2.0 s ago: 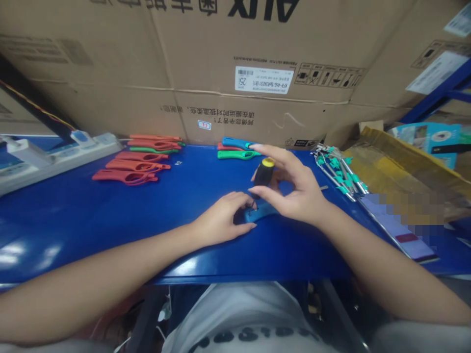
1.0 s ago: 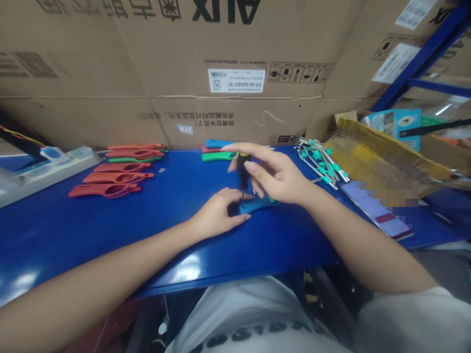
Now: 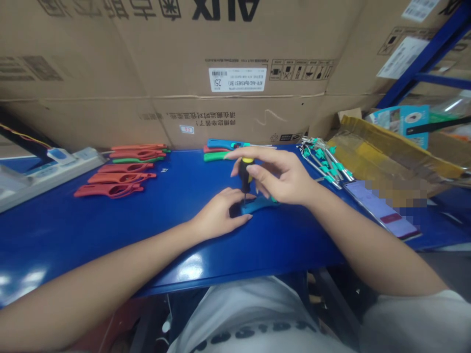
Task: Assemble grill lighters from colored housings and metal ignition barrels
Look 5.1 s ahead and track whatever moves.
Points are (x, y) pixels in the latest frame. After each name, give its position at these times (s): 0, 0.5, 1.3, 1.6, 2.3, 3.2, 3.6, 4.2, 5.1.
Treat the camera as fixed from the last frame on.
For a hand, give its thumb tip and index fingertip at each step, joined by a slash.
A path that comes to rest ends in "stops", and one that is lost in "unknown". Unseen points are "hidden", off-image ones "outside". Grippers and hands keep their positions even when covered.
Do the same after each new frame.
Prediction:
black and yellow screwdriver: (246, 175) (254, 171) (246, 169) (248, 168) (247, 168) (253, 176) (248, 172) (261, 171) (249, 180)
right hand: (250, 168)/(229, 158) (244, 174)/(239, 156) (252, 162)/(230, 149) (253, 162)/(231, 147) (252, 161)/(230, 150) (243, 181)/(236, 166) (251, 167)/(232, 158) (245, 170)/(246, 161) (233, 187)/(235, 181)

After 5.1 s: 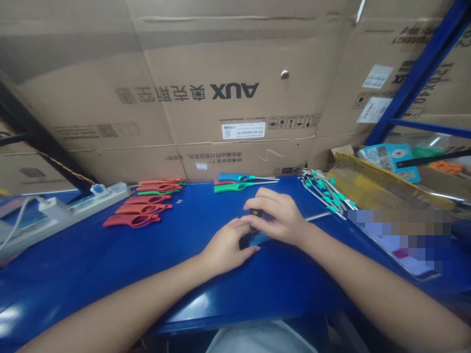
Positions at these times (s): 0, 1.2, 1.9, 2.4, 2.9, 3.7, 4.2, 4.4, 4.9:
black and yellow screwdriver: (255, 214) (290, 190) (289, 189) (288, 188) hidden hidden (299, 194) stops
blue grill lighter: (261, 236) (234, 194) (238, 192) (240, 191) (242, 191) (230, 194) stops
red housing half: (158, 186) (158, 186) (158, 186) (158, 186) (158, 186) (201, 200) (231, 210) (254, 234) (250, 222)
red housing half: (158, 188) (158, 188) (158, 188) (158, 188) (158, 188) (201, 201) (232, 211) (255, 237) (250, 226)
left hand: (258, 248)/(261, 235) (223, 198)/(219, 193) (237, 199)/(231, 180) (240, 195)/(235, 178) (238, 192)/(234, 174) unknown
right hand: (242, 220)/(243, 214) (295, 198)/(288, 195) (291, 195)/(285, 191) (288, 194)/(282, 190) (289, 194)/(286, 189) (275, 195)/(271, 197) (266, 208)/(259, 204) (258, 244)/(253, 234) (266, 234)/(270, 231)

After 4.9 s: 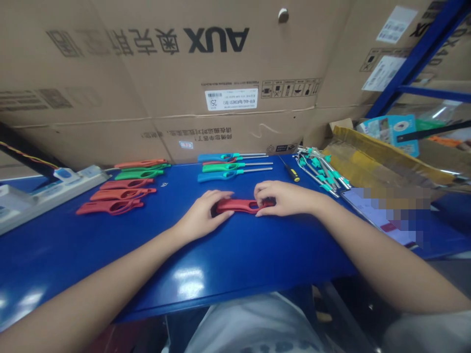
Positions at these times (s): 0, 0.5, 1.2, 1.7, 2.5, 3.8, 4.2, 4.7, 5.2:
red housing half: (240, 204) (238, 203) (237, 202) (244, 182) (242, 205) (239, 221) (237, 219) (234, 217) (240, 216)
red housing half: (240, 208) (238, 208) (237, 207) (241, 215) hidden (234, 205) (235, 204) (234, 202) (242, 198)
left hand: (234, 213)/(235, 194) (232, 214)/(234, 195) (233, 214)/(235, 201) (228, 211)/(234, 205) (225, 204)/(229, 200) (226, 220)/(227, 213) (231, 229)/(235, 211) (229, 226)/(230, 209) (237, 229)/(236, 211)
right hand: (258, 215)/(262, 211) (257, 213)/(262, 206) (257, 202)/(261, 201) (266, 176)/(272, 182) (261, 196)/(270, 203) (256, 212)/(256, 212) (251, 210)/(252, 208) (249, 210)/(249, 207) (271, 163)/(268, 176)

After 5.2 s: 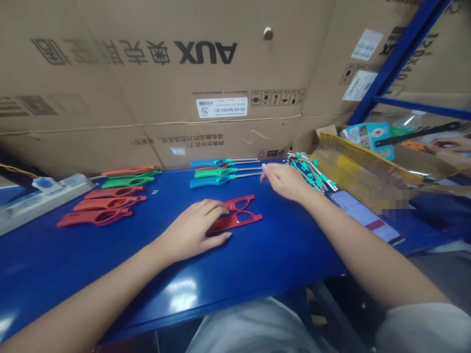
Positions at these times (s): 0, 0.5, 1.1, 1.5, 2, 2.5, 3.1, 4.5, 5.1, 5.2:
red housing half: (233, 222) (231, 222) (232, 222) (223, 223) (211, 226) (211, 226) (211, 226) (216, 224) stops
red housing half: (234, 204) (232, 204) (231, 205) (223, 207) (212, 207) stops
metal ignition barrel with teal collar: hidden hidden hidden (303, 161) (255, 184) (243, 203) (247, 212) (251, 215) stops
left hand: (230, 235)/(229, 216) (226, 235)/(228, 220) (224, 232)/(226, 220) (211, 231)/(213, 224) (212, 210)/(208, 191) (214, 203)/(221, 208) (215, 218)/(216, 212) (214, 220)/(218, 220) stops
right hand: (262, 169)/(260, 181) (311, 159)/(307, 158) (299, 177)/(301, 175) (300, 161)/(299, 163) (257, 187)/(256, 186) (247, 207)/(244, 205) (248, 216)/(246, 214) (249, 215)/(247, 218) stops

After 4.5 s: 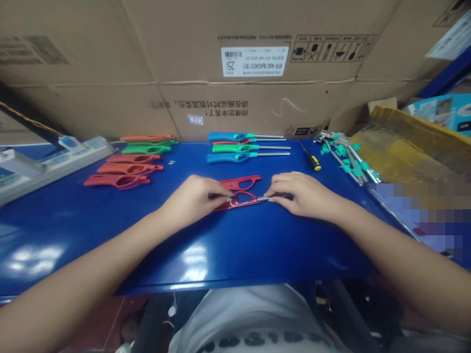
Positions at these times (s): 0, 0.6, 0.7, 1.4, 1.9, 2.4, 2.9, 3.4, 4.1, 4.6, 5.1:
red housing half: (235, 203) (236, 203) (236, 203) (240, 202) (244, 203) (241, 202) (243, 204) (239, 206) (246, 203) (247, 202) (243, 201)
metal ignition barrel with teal collar: (274, 198) (276, 199) (275, 199) (280, 197) (282, 196) (281, 196) (280, 198) (279, 197) (287, 194) stops
small teal plastic trigger: hidden hidden hidden hidden hidden hidden hidden hidden hidden (325, 166) (299, 168)
left hand: (232, 198)/(235, 198) (232, 198)/(237, 198) (231, 198)/(237, 197) (231, 200)/(241, 198) (233, 212)/(253, 189) (231, 209)/(249, 187) (228, 210)/(247, 188) (227, 210)/(248, 193) (229, 215)/(250, 205) (230, 214)/(250, 205) (235, 203)/(246, 192)
right hand: (271, 197)/(267, 200) (272, 199)/(268, 200) (272, 200)/(268, 200) (278, 198)/(274, 200) (281, 197)/(277, 200) (282, 199)/(278, 201) (271, 198)/(281, 199) (265, 197)/(276, 198) (326, 149)/(320, 145) (324, 165)/(322, 163) (297, 163)/(300, 160)

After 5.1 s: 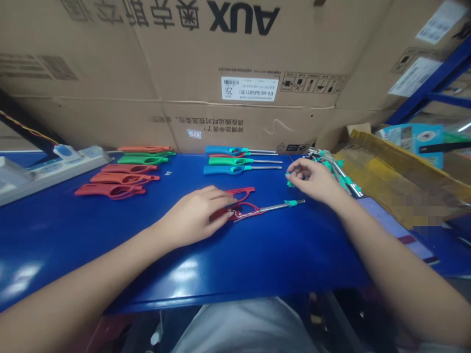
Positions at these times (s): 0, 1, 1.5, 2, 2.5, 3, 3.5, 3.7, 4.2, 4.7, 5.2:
metal ignition barrel with teal collar: (280, 206) (278, 195) (278, 195) (277, 193) stops
small teal plastic trigger: (290, 182) (272, 187) stops
left hand: (231, 215)/(241, 205) (225, 220)/(242, 212) stops
right hand: (288, 177)/(291, 175) (254, 216)/(245, 212) (252, 212)/(250, 211) (255, 208)/(251, 207) (255, 212)/(249, 210) (256, 212)/(249, 212) (254, 214)/(247, 215) (254, 213)/(246, 213) (255, 214)/(247, 214) (252, 211)/(245, 213) (254, 210)/(248, 209)

